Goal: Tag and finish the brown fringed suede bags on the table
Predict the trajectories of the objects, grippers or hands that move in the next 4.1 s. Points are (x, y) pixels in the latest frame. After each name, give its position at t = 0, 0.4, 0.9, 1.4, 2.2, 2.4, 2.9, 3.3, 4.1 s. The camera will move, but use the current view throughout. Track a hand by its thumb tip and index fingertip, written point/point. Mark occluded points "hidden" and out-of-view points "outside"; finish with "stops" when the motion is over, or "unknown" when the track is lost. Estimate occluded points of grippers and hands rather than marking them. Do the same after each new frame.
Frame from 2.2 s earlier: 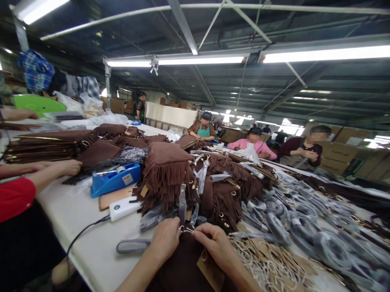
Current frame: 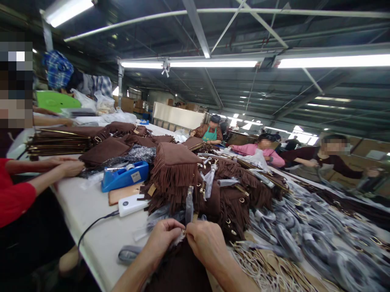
brown fringed suede bag: (180, 272) (178, 273) (185, 271) (187, 268) (186, 268) (185, 268) (181, 271) (175, 274) (185, 266)
kraft paper hang tag with string: (214, 282) (213, 284) (213, 275) hidden hidden hidden (196, 252) (190, 244) (179, 229)
left hand: (182, 233)/(185, 230) (182, 231)/(180, 236) (178, 218)/(179, 222) (177, 210)/(180, 215) (181, 229)/(178, 237) (179, 229)/(178, 232) (173, 227)/(172, 228) (169, 227)/(167, 224) (181, 233)/(184, 226)
right hand: (190, 231)/(189, 238) (191, 236)/(187, 239) (192, 222)/(184, 226) (182, 222)/(182, 229) (185, 225)/(184, 224) (185, 229)/(182, 225) (188, 238)/(182, 233) (197, 258)/(187, 255) (185, 215)/(180, 227)

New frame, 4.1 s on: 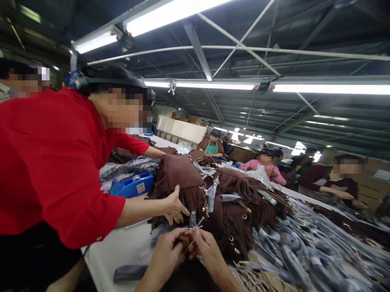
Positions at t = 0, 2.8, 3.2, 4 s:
left hand: (187, 245)/(190, 239) (172, 185)/(175, 190) (205, 192)/(203, 198) (192, 191)/(196, 211)
right hand: (191, 227)/(185, 240) (201, 151)/(200, 156) unknown

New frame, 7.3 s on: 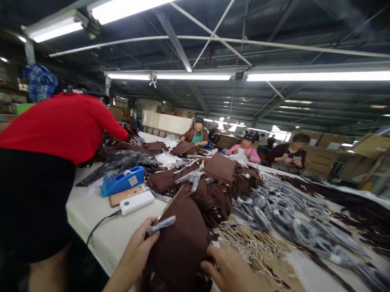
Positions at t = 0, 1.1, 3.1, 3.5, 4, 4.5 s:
brown fringed suede bag: (179, 243) (180, 229) (192, 227) stops
right hand: (205, 260)/(204, 259) (223, 185)/(222, 187) outside outside outside outside

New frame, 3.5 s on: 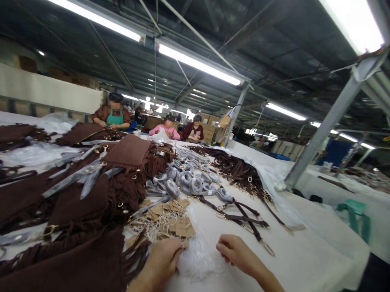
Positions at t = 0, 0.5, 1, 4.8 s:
left hand: (178, 248)/(180, 259) (212, 258)/(214, 243) (215, 261)/(211, 230) (153, 205)/(162, 198)

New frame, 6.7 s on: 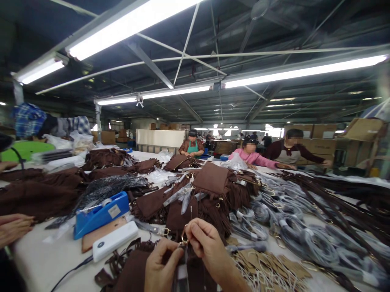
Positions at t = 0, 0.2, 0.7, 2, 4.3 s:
brown fringed suede bag: (137, 274) (137, 274) (137, 274) (137, 274) outside
coiled plastic-wrapped strap with gold clasp: (183, 274) (186, 273) (186, 278) (193, 272) hidden
left hand: (183, 248)/(180, 257) (183, 249)/(177, 263) (184, 254)/(188, 245) (182, 244)/(188, 240) (161, 280)/(174, 270)
right hand: (189, 223)/(188, 237) (192, 222)/(190, 236) (200, 220)/(198, 231) (193, 239)/(196, 259) outside

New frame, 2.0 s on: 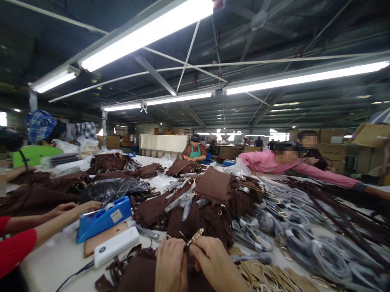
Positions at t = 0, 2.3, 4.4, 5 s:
brown fringed suede bag: (140, 276) outside (172, 284) (182, 289)
coiled plastic-wrapped strap with gold clasp: (193, 280) hidden outside outside
left hand: (182, 251)/(188, 247) (161, 287)/(174, 278) unknown
right hand: (194, 246)/(196, 267) outside (199, 266)/(205, 277) outside

